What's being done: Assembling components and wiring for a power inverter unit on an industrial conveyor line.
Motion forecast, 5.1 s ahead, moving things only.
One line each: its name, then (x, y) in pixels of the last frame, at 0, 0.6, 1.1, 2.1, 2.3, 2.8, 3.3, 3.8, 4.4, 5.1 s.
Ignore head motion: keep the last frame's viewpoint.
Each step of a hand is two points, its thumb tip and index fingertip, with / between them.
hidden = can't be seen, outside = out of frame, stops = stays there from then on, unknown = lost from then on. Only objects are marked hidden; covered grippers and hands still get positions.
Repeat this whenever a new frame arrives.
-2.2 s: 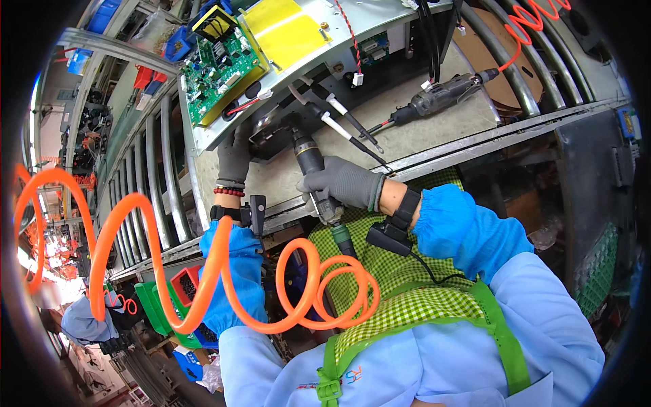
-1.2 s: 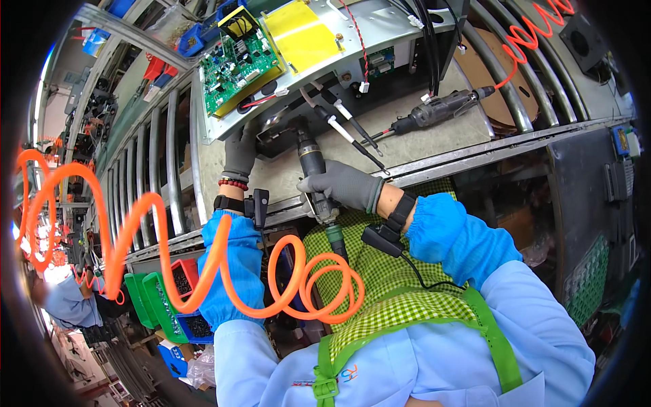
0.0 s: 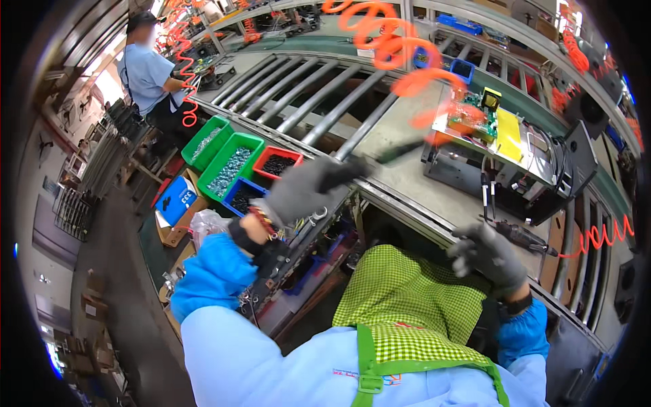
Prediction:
black pneumatic driver with green collar: (351, 171) (231, 156) (223, 169) stops
left hand: (336, 194)/(341, 170) (217, 172)/(215, 163) (390, 177)/(399, 159) (489, 184)/(491, 178) (491, 189)/(490, 183) (495, 191)/(487, 183) stops
right hand: (488, 225)/(459, 234) (511, 241)/(498, 240) (487, 229)/(468, 232) (520, 211)/(509, 230) (524, 193)/(510, 206) (518, 190)/(526, 193) (519, 193)/(525, 194) (517, 191)/(524, 195) (510, 193)/(525, 184) (507, 216)/(511, 218)

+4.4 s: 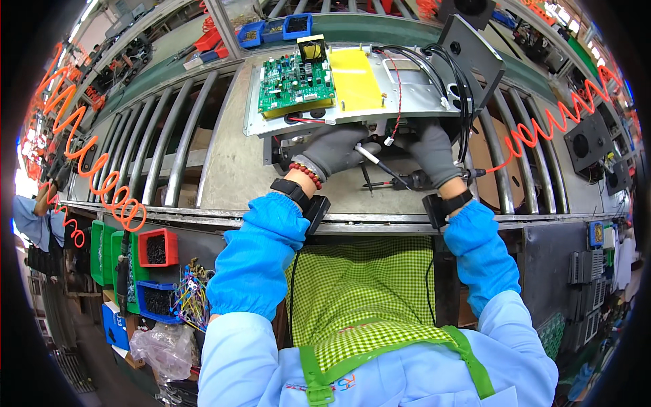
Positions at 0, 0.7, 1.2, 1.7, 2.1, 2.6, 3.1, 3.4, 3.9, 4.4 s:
gray pneumatic screwdriver with red-banded bit: (421, 181) (421, 181) (421, 181) (421, 181) (421, 181) (421, 181) (397, 182) (410, 179) (415, 179) (455, 212)
black cable with white sleeve: (368, 155) (372, 152) (381, 145) (384, 133) (376, 144) (376, 144) hidden hidden hidden hidden
left hand: (376, 151)/(365, 145) (376, 152)/(365, 144) (383, 142)/(367, 146) (379, 132)/(356, 137) (366, 148)/(346, 134) (372, 141)/(364, 155) (358, 182)/(345, 173) (200, 245)/(196, 240) (202, 250)/(203, 244) (217, 216)/(215, 206)
right hand: (397, 139)/(411, 120) (404, 173)/(411, 169) (403, 154)/(418, 150) (411, 144)/(429, 134) (369, 183)/(355, 196) (405, 161)/(408, 159) (396, 177)/(400, 161) (424, 198)/(425, 161) (443, 191)/(438, 176) (468, 252)/(465, 225)

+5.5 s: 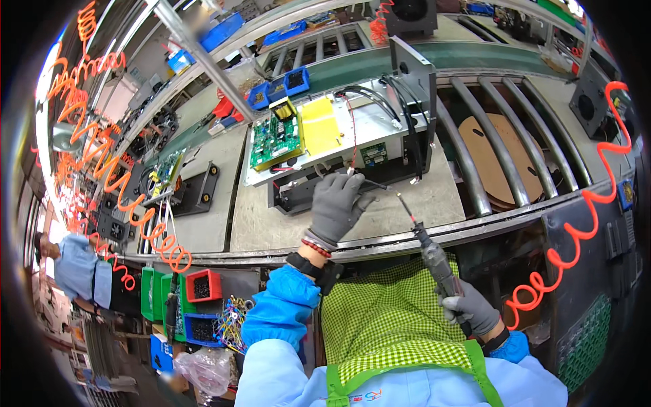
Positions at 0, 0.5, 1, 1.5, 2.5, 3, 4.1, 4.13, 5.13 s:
gray pneumatic screwdriver with red-banded bit: (440, 270) (436, 254) (422, 238) (415, 210) (405, 190) (406, 186) (335, 315) (333, 316) (402, 298)
black cable with white sleeve: (358, 177) (373, 180) hidden hidden hidden hidden hidden hidden hidden
left hand: (372, 198)/(362, 175) (371, 184)/(366, 183) (374, 178)/(367, 178) (370, 171)/(364, 173) (363, 170)/(362, 167) (361, 171)/(361, 167) (226, 292)/(224, 290) (229, 293)/(225, 290) (222, 280)/(219, 279)
right hand: (445, 304)/(438, 293) (444, 288)/(437, 281) (440, 271)/(429, 271) (429, 247)/(423, 250) (445, 210)/(425, 239) (440, 213)/(425, 236) (417, 305)/(410, 300) (416, 306)/(409, 301) (430, 310)/(423, 303)

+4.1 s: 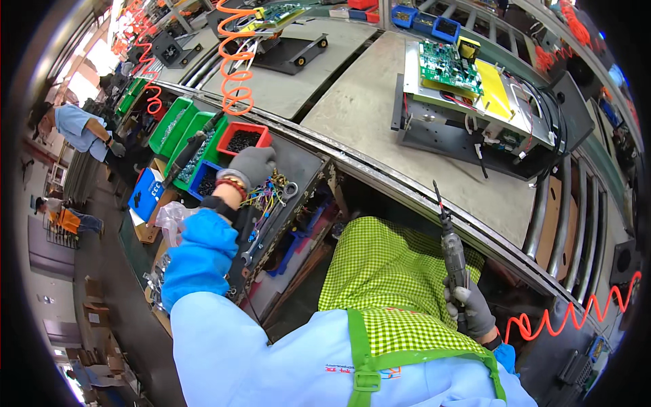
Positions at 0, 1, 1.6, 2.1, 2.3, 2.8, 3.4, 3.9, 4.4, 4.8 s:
gray pneumatic screwdriver with red-banded bit: (455, 261) (465, 275) (476, 267) (476, 269) (482, 270) (492, 265) (491, 261) (498, 242) (507, 228) (500, 225)
left hand: (272, 164)/(269, 160) (276, 148)/(273, 144) (463, 149)/(466, 172) (472, 167)/(470, 184) (482, 174)/(478, 188) (488, 161)/(471, 177) (485, 159)/(481, 169) (483, 154)/(470, 165) (481, 145)/(470, 152) (469, 143)/(463, 150)
right hand: (461, 291)/(449, 282) (465, 303)/(456, 292) (477, 303)/(462, 291) (481, 295)/(462, 291) (484, 292)/(466, 289) (495, 283)/(477, 282) (493, 275)/(477, 276) (495, 261)/(488, 264) (503, 248)/(497, 248) (497, 245)/(491, 244)

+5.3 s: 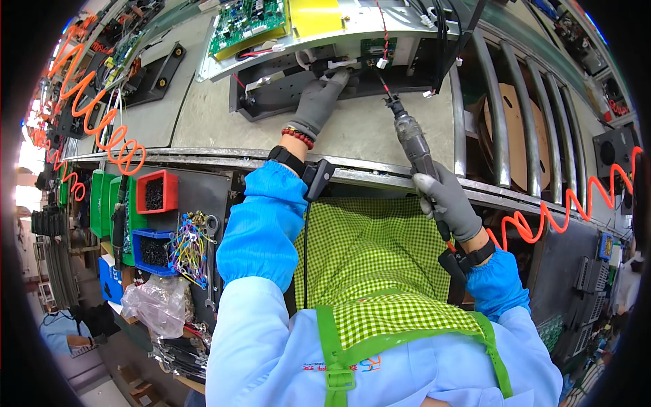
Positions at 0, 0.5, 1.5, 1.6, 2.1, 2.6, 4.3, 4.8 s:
gray pneumatic screwdriver with red-banded bit: (417, 153) (399, 156) (483, 230) (517, 243) (533, 229) (527, 220) (518, 209) (518, 209)
inverter chassis with circuit board: (331, 36) (331, 36) (331, 36) (331, 36) (331, 36) (331, 36) (385, 49) (316, 31)
left hand: (343, 73)/(349, 76) (347, 66)/(344, 80) (345, 69)/(340, 74) (350, 75)/(344, 74) (318, 57)/(330, 76) (313, 65)/(298, 52) (261, 83)/(272, 69) (304, 124)/(324, 108)
right hand: (417, 179)/(415, 178) (419, 161)/(388, 181) (484, 272)/(483, 236) (526, 286)/(531, 260) (535, 231)/(543, 234) (530, 216)/(538, 218) (373, 105)/(377, 100) (395, 83)/(400, 92)

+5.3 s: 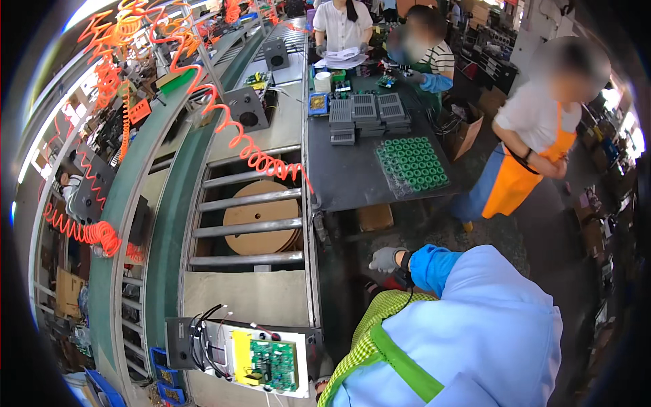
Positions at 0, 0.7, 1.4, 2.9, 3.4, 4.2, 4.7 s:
inverter chassis with circuit board: (244, 354) (216, 341) (209, 319) (215, 326) stops
gray louvered vent panel: hidden hidden hidden (354, 112) (378, 85) (200, 225) (161, 324)
left hand: (315, 346)/(307, 340) (179, 331)/(179, 335) (182, 314)/(181, 322) (360, 114)/(357, 118) (351, 106)/(352, 112) (200, 263)/(196, 252) (167, 353)/(166, 346)
right hand: (369, 265)/(379, 270) (388, 154)/(391, 157) (384, 142)/(383, 143) (367, 96)/(368, 94) (377, 68)/(379, 74) (252, 181)/(234, 184) (162, 282)/(165, 282)

